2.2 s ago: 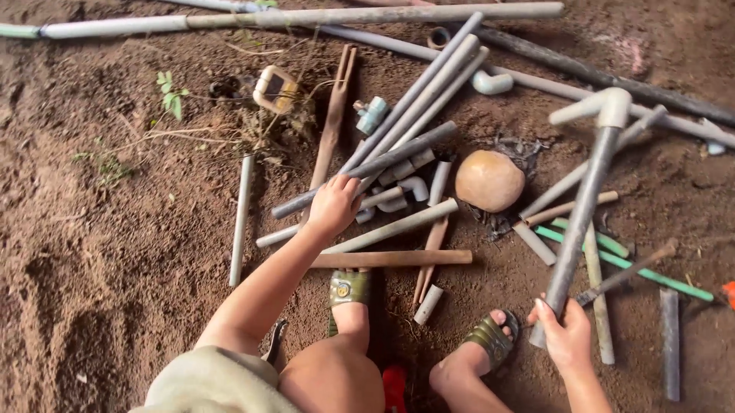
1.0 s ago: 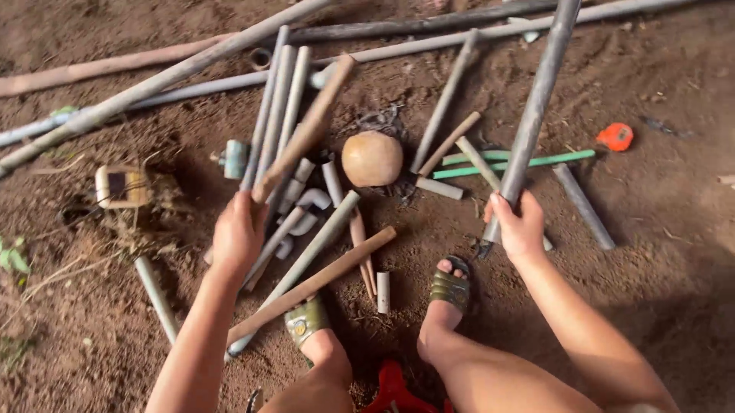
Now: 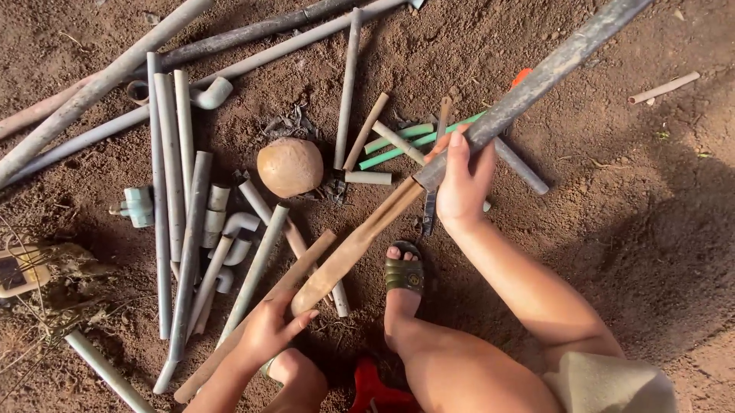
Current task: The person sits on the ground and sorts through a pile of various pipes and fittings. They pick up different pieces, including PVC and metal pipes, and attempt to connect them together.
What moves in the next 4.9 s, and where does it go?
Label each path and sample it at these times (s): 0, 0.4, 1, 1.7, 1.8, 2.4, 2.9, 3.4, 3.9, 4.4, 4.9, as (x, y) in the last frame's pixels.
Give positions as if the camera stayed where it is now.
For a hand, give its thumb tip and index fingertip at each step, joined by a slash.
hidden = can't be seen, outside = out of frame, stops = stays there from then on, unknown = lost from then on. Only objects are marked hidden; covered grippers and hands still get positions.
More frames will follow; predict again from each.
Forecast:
dark gray pipe with white elbow: (551, 69) (573, 80) (566, 71) (530, 70) (529, 68) (480, 71) (548, 47) (509, 86) (525, 86) (449, 65) (398, 53)
brown pipe with one crimped end: (354, 248) (366, 237) (363, 230) (358, 238) (356, 236) (349, 233) (334, 238) (350, 277) (332, 247) (320, 229) (323, 209)
left hand: (318, 310)/(324, 242) (330, 313)/(305, 313) (329, 306)/(331, 270) (318, 314)/(298, 295) (317, 310)/(291, 302) (328, 290)/(315, 297) (311, 281)/(274, 288) (340, 319)/(323, 316) (304, 294)/(296, 284) (314, 288)/(296, 280) (317, 264)/(294, 260)
right hand: (457, 138)/(455, 133) (478, 125)/(481, 114) (479, 107)/(479, 101) (462, 110)/(463, 104) (465, 107)/(461, 102) (411, 129)/(451, 94) (506, 67)/(483, 78) (436, 123)/(452, 125) (482, 87)/(492, 125) (469, 105)/(404, 101) (310, 217)/(303, 196)

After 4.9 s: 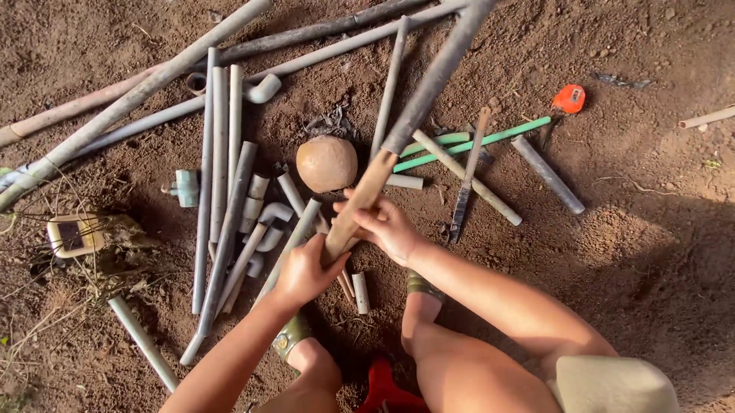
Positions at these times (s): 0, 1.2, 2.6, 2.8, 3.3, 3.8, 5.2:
dark gray pipe with white elbow: (446, 63) (450, 74) (444, 83) (448, 79) (450, 79) (452, 80) (441, 83)
brown pipe with one crimped end: (358, 206) (371, 189) (385, 191) (387, 192) (390, 183) (392, 180) (386, 179)
long brown pipe: hidden hidden (192, 327) (199, 310) (199, 315) (192, 321) (201, 312)
left hand: (346, 259)/(325, 253) (325, 263)/(313, 245) (262, 302)/(247, 290) (269, 303)/(249, 287) (265, 321)/(251, 301) (263, 325)/(251, 300) (259, 323)/(256, 305)
right hand: (346, 213)/(340, 193) (345, 223)/(337, 188) (353, 244)/(338, 228) (358, 245)/(340, 231) (356, 236)/(339, 219) (358, 232)/(341, 216) (340, 227)/(340, 205)

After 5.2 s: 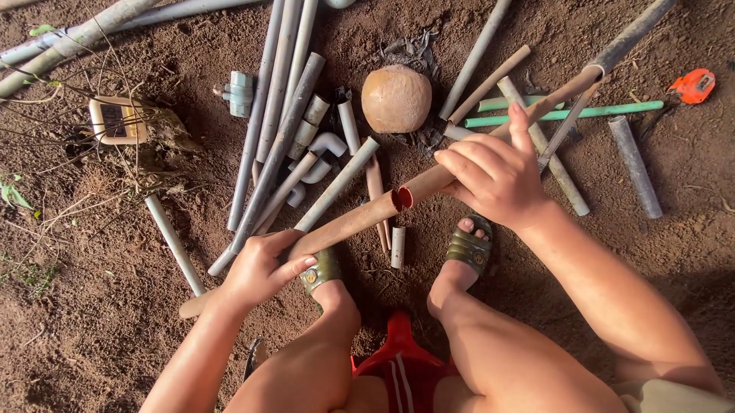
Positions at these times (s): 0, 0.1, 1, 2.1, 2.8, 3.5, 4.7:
brown pipe with one crimped end: (503, 135) (503, 136) (506, 142) (494, 119) (487, 131) (486, 136) (495, 146)
long brown pipe: (296, 251) (294, 251) (321, 254) (79, 200) (145, 197) (158, 186) (136, 174)
left hand: (314, 262)/(310, 241) (313, 262)/(307, 241) (319, 258)/(331, 263) outside/(47, 214) outside/(52, 219) (24, 183)/(100, 181) (313, 197)/(315, 167)
right hand: (429, 180)/(436, 155) (428, 181)/(435, 157) (416, 204)/(410, 179) (408, 180)/(400, 152) (397, 194)/(385, 158) (378, 161)/(386, 157) (380, 217)/(399, 195)

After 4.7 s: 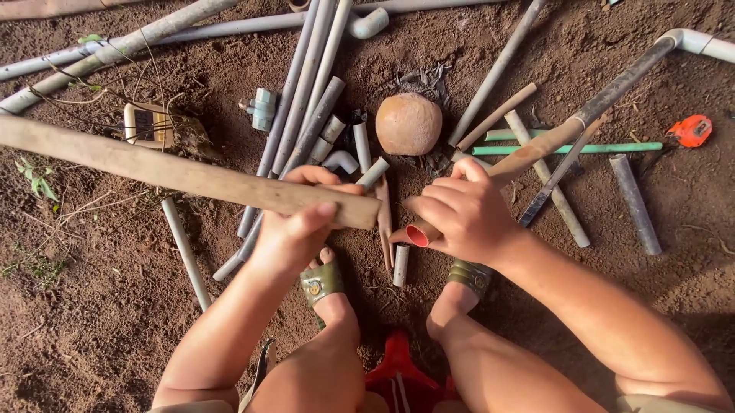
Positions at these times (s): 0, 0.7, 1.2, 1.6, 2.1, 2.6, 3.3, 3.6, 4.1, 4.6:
dark gray pipe with white elbow: (632, 75) (619, 76) (618, 78) (618, 79) (611, 82) (617, 82) (629, 83) (628, 85) (605, 97) (584, 105)
brown pipe with one crimped end: (503, 172) (478, 165) (477, 161) (471, 160) (469, 162) (482, 170) (484, 167) (479, 165) (464, 192) (452, 191)
long brown pipe: (178, 173) (177, 214) (193, 245) (221, 284) (209, 257) (225, 227) (240, 262) (243, 267) (167, 156) (297, 118)
left hand: (333, 206)/(336, 180) (349, 218)/(328, 199) (346, 224)/(323, 211) (352, 233)/(324, 227) (337, 221)/(317, 215) (344, 220)/(330, 213) (352, 227)/(329, 224) (346, 226)/(327, 223) (304, 190)/(307, 195) (301, 214)/(280, 215)
right hand: (392, 230)/(412, 211) (407, 217)/(402, 200) (403, 205)/(400, 196) (399, 187)/(393, 198) (377, 202)/(385, 193) (405, 241)/(386, 197) (396, 239)/(399, 206) (384, 232)/(385, 199) (393, 260)/(385, 232) (391, 245)/(386, 221)

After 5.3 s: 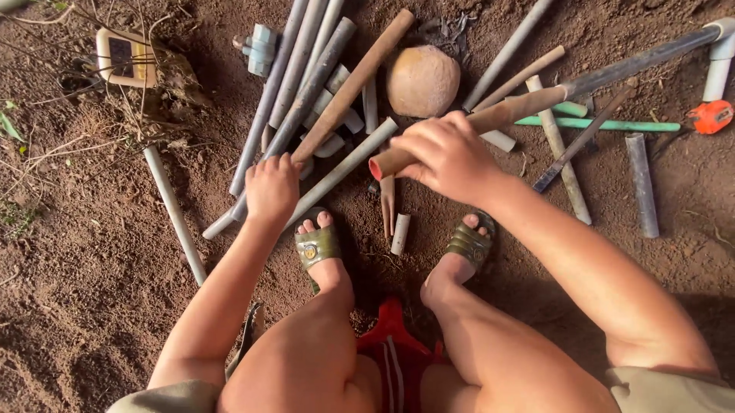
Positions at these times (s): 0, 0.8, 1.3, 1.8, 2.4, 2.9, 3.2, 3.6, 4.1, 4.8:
dark gray pipe with white elbow: (645, 60) (690, 61) (691, 59) (696, 50) (704, 38) (704, 42) (696, 43) (676, 50) (667, 56) (698, 63)
brown pipe with one crimped end: (473, 126) (520, 128) (519, 138) (524, 132) (536, 119) (530, 118) (516, 117) (500, 127) (490, 138) (511, 120)
brown pipe with both ends crimped: (387, 193) (392, 183) (393, 177) (413, 190) (387, 169) (404, 179) (403, 201) (362, 210) (355, 219) (355, 200)
left hand: (298, 167)/(287, 158) (393, 204)/(396, 204) (388, 204)/(395, 204) (406, 206)/(409, 207) (372, 178)/(386, 153) (356, 189)/(365, 158) (359, 199)/(362, 173) (366, 204)/(365, 176) (380, 229)/(373, 159) (375, 202)/(340, 186)
right hand: (395, 175)/(394, 145) (445, 187)/(445, 140) (444, 197)/(443, 156) (449, 194)/(447, 152) (459, 181)/(462, 136) (451, 171)/(455, 134) (434, 173)/(438, 134) (414, 182)/(415, 154) (403, 194)/(403, 174) (424, 166)/(419, 140)

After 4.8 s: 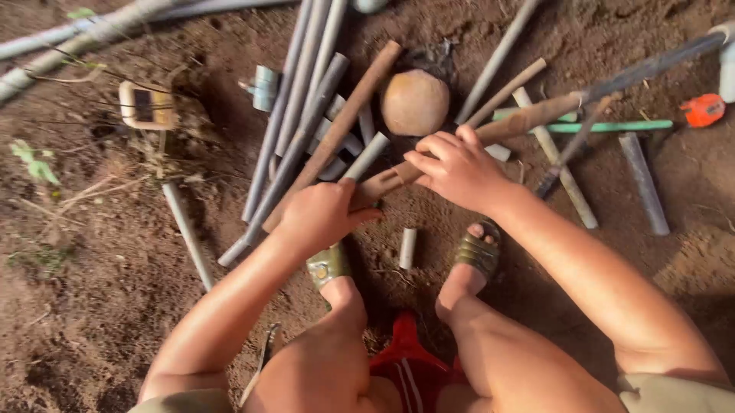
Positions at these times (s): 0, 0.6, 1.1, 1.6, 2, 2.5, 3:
dark gray pipe with white elbow: (657, 65) (620, 113) (646, 82) (674, 49) (726, 44) (706, 52) (699, 58)
brown pipe with one crimped end: (496, 131) (489, 144) (458, 145) (514, 92) (547, 86) (525, 101) (518, 112)
brown pipe with both ends crimped: (345, 201) (362, 188) (367, 187) (365, 140) (388, 133) (379, 145) (376, 158)
light gray pipe with end fitting: (358, 166) (358, 166) (332, 207) (264, 192) (243, 213) (179, 248) (205, 255)
left hand: (376, 214)/(343, 202) (272, 181)/(268, 180) (336, 239)/(315, 207) (261, 220)/(241, 212) (235, 225)/(220, 218) (191, 240)/(181, 240) (218, 262)/(204, 263)
right hand: (421, 179)/(413, 155) (404, 182)/(377, 162) (401, 189)/(380, 158) (408, 140)/(403, 118) (438, 126)/(431, 107) (424, 122)/(407, 119) (418, 135)/(401, 130)

